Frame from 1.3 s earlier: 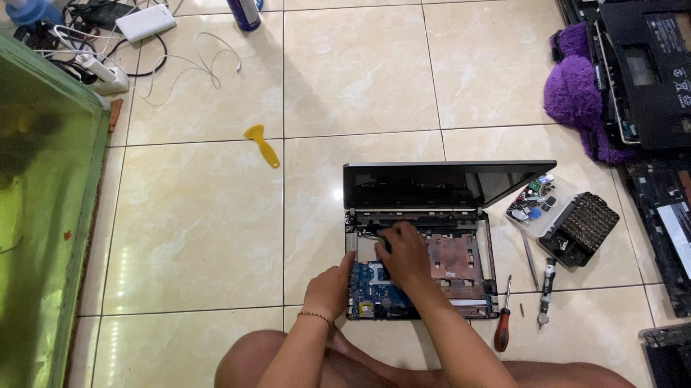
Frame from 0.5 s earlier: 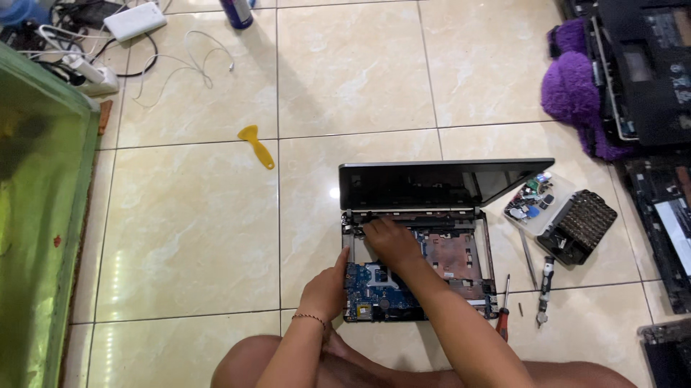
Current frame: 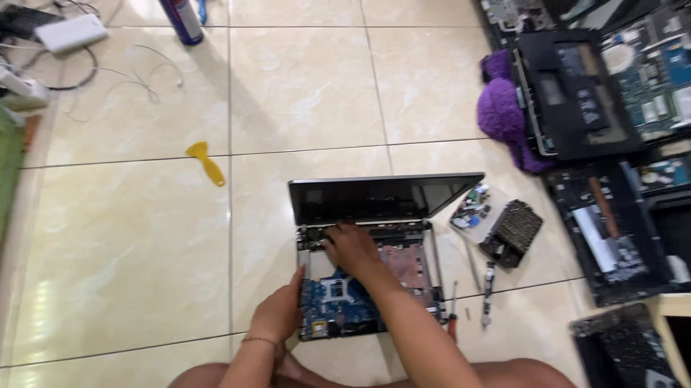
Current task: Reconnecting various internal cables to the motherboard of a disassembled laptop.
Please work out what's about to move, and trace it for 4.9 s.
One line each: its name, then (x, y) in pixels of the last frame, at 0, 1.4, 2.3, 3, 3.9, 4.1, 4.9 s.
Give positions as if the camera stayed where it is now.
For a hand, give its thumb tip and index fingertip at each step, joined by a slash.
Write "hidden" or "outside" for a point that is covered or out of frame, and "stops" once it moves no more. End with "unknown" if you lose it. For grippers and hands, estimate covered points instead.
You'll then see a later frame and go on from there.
left hand: (293, 312)/(304, 263) (314, 270)/(321, 253) (313, 256)/(322, 249) (317, 256)/(318, 244) (306, 256)/(311, 249) (305, 257)/(306, 251) (302, 256)/(301, 251)
right hand: (324, 241)/(328, 234) (344, 265)/(350, 245) (353, 266)/(370, 247) (354, 267)/(370, 249) (326, 239)/(330, 225) (332, 237)/(334, 228) (325, 244)/(327, 226)

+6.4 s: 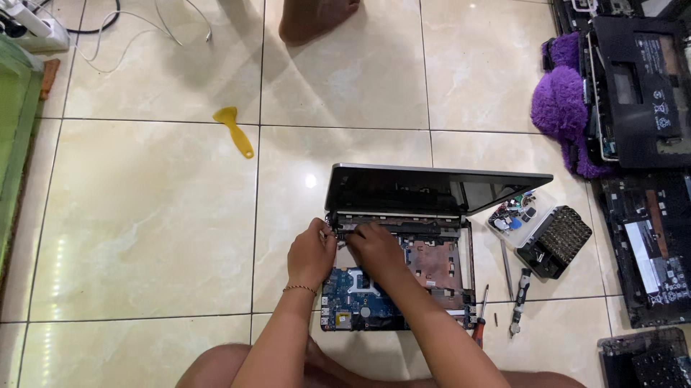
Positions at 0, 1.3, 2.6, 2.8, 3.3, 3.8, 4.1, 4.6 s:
black laptop cable bundle: (343, 237) (349, 236) (344, 235) (343, 235) (343, 233) (347, 233) (347, 231) (354, 227)
left hand: (331, 237)/(328, 237) (333, 241)/(342, 236) (333, 243)/(339, 235) (334, 243)/(339, 233) (337, 241)/(341, 235) (336, 244)/(337, 240) (333, 244)/(337, 239) (336, 247)/(343, 237)
right hand: (351, 242)/(351, 241) (368, 236)/(365, 228) (355, 242)/(348, 232) (350, 240)/(348, 233) (354, 239)/(348, 230) (352, 236)/(349, 223) (353, 235)/(357, 237) (376, 229)/(373, 222)

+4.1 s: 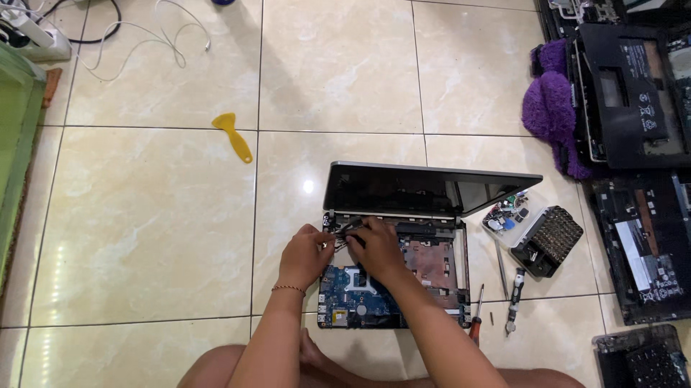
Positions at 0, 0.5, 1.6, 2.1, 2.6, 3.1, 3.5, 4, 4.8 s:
right hand: (350, 236)/(354, 238) (373, 230)/(369, 223) (360, 239)/(360, 232) (349, 245)/(356, 239) (350, 236)/(352, 233) (350, 243)/(353, 240) (344, 240)/(350, 236) (342, 239)/(350, 235) (350, 242)/(351, 239)

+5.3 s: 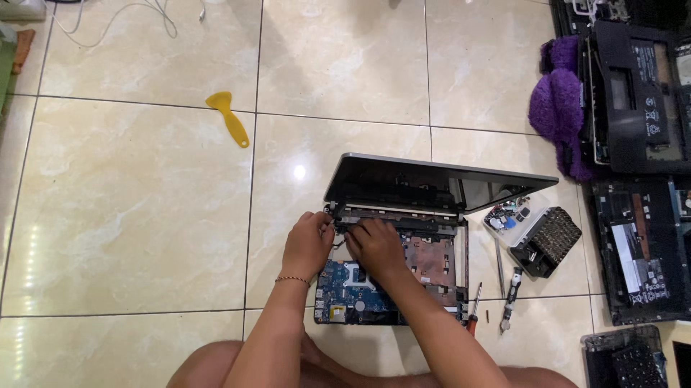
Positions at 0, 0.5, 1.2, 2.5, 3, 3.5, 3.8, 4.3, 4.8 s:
small black plastic bracket: hidden hidden hidden (384, 250) (481, 263) (479, 273) stops
left hand: (330, 228)/(330, 224) (325, 235)/(324, 224) (317, 240)/(323, 240) (329, 249)/(329, 247) (324, 237)/(329, 231) (324, 231)/(329, 226) (322, 233)/(329, 224) (319, 230)/(321, 224) (321, 231)/(320, 226)
right hand: (349, 235)/(353, 232) (349, 238)/(352, 231) (351, 233)/(344, 224) (384, 246)/(380, 244) (488, 264)/(489, 260) (418, 253)/(413, 245) (336, 232)/(334, 223) (330, 228)/(331, 225) (330, 227)/(331, 227)

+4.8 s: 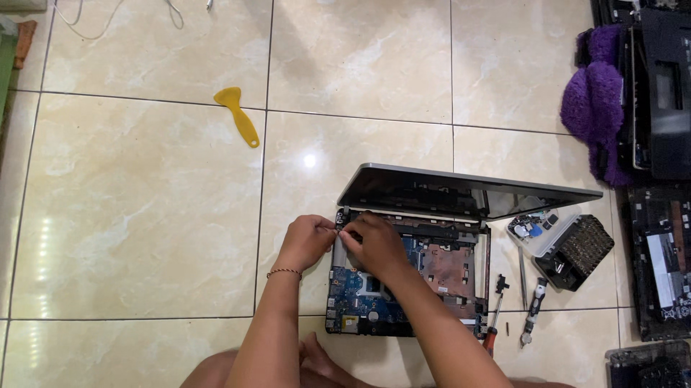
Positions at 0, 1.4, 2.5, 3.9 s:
black laptop cable bundle: (345, 232) (342, 229) (344, 229) (367, 236)
right hand: (343, 232)/(345, 231) (344, 230)/(340, 227) (345, 223)/(347, 226) (396, 251)/(395, 245)

